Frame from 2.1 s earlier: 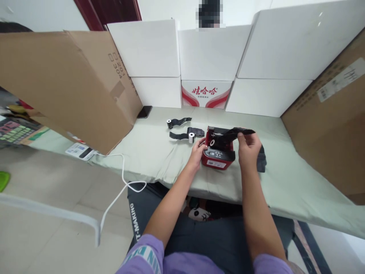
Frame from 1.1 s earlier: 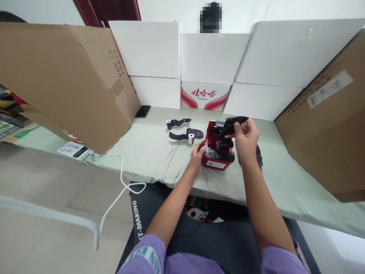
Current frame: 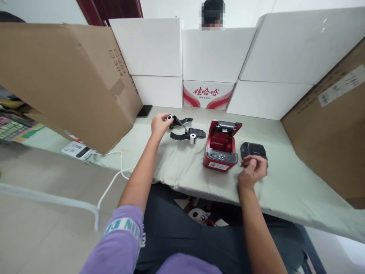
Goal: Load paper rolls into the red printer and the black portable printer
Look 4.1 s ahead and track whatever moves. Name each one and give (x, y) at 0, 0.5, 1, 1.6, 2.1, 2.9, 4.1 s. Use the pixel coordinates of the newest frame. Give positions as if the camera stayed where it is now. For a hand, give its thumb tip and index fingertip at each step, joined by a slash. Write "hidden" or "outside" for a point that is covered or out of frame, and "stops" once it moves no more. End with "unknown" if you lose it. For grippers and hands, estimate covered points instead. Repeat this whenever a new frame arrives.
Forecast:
black paper roll with white core: (172, 120) (172, 124) (171, 129) stops
white paper roll with black tail: (193, 139) (193, 139) (197, 130) (214, 126) (221, 137) (218, 141) (224, 146)
left hand: (172, 119)/(171, 116) (176, 126)/(173, 121) (200, 132)/(200, 124) (207, 123)/(208, 125) (217, 146)/(220, 137) (219, 148)/(220, 136) (226, 146)/(226, 143)
right hand: (251, 156)/(247, 156) (246, 154)/(243, 154) (245, 155)/(242, 154) (243, 154)/(240, 154) stops

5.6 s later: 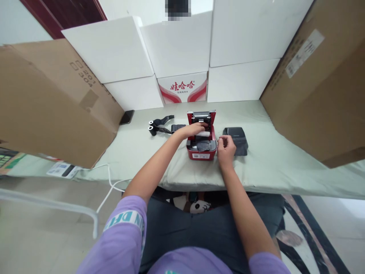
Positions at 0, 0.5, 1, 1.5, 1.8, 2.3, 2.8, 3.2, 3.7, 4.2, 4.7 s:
left hand: (203, 130)/(211, 127) (205, 132)/(211, 129) (207, 135)/(208, 135) (199, 143)/(206, 143) (200, 147)/(207, 147) (197, 142)/(199, 135) (192, 138)/(187, 124) (192, 138)/(187, 127) (192, 137)/(190, 127) (191, 137)/(190, 127) (187, 137)/(190, 130)
right hand: (221, 139)/(219, 140) (221, 139)/(219, 140) (221, 139)/(219, 140) (222, 139)/(217, 138) (223, 125)/(224, 118) (214, 137)/(216, 125) (213, 137)/(213, 125) (213, 138)/(212, 126) (213, 137)/(212, 125) (213, 138)/(213, 126) (216, 138)/(215, 130)

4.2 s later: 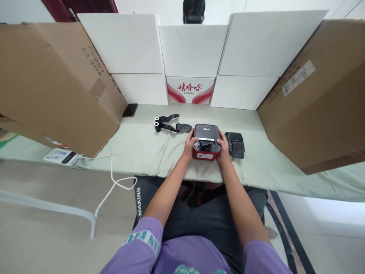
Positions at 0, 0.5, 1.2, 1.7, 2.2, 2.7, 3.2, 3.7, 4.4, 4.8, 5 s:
red printer with black lid: (206, 142) (207, 141) (206, 140) (206, 142) (207, 131) (222, 117) stops
black portable printer: (236, 145) (236, 145) (236, 145) (236, 145) (236, 145) (236, 145) (232, 145) (204, 148) stops
left hand: (197, 137)/(196, 127) (194, 136)/(195, 129) (195, 136)/(194, 129) (204, 154)/(194, 137) (203, 140)/(195, 127) (224, 124)/(217, 112) (221, 154)/(224, 137) (193, 160)/(196, 142) (194, 158)/(194, 144) (189, 155)/(195, 144) (187, 154)/(195, 144)
right hand: (217, 139)/(218, 129) (219, 139)/(218, 133) (220, 139)/(217, 133) (219, 140)/(216, 136) (216, 128)/(215, 121) (229, 112)/(227, 111) (244, 138)/(238, 136) (212, 144)/(211, 139) stops

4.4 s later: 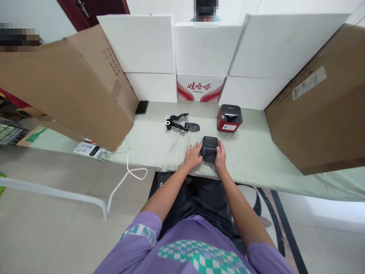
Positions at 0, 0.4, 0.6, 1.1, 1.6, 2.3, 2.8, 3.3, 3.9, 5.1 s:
white paper roll with black tail: hidden hidden hidden hidden hidden hidden (210, 143) (209, 142) (196, 128) (180, 137)
right hand: (218, 146)/(219, 139) (218, 146)/(219, 140) (218, 146)/(219, 140) (219, 146)/(218, 141) (221, 149)/(220, 144) (220, 149)/(219, 142) (221, 139)/(217, 133) (209, 141)/(209, 139) (195, 133)/(195, 123) (174, 124)/(170, 121)

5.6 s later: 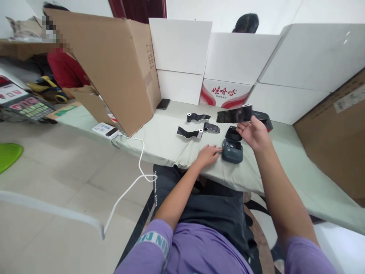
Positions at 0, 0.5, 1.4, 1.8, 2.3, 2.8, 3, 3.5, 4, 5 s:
black paper roll with white core: (246, 113) (247, 136) (245, 152) (245, 153) (237, 142) (233, 141) (235, 141) (234, 143) (233, 144) hidden
left hand: (217, 154)/(223, 151) (217, 154)/(223, 151) (216, 144)/(216, 139) (218, 146)/(218, 138) (225, 161)/(226, 157) (226, 162)/(227, 158) (225, 162)/(227, 157) (225, 161)/(227, 157) (225, 161)/(227, 157) (218, 154)/(232, 144)
right hand: (249, 114)/(240, 118) (251, 141)/(254, 136) (240, 156)/(240, 142) (245, 155)/(243, 138) (241, 144)/(238, 135) (232, 143)/(229, 137) (232, 142)/(232, 139) (231, 144)/(230, 142) (241, 133)/(237, 128) (249, 143)/(238, 141)

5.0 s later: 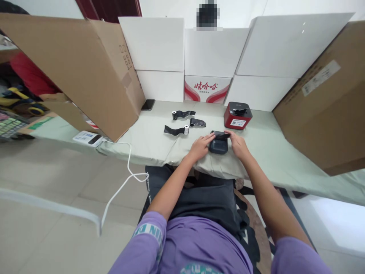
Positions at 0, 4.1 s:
red printer with black lid: (238, 116) (220, 134)
black portable printer: (219, 142) (250, 139)
left hand: (206, 147)/(217, 135) (210, 129)/(205, 122)

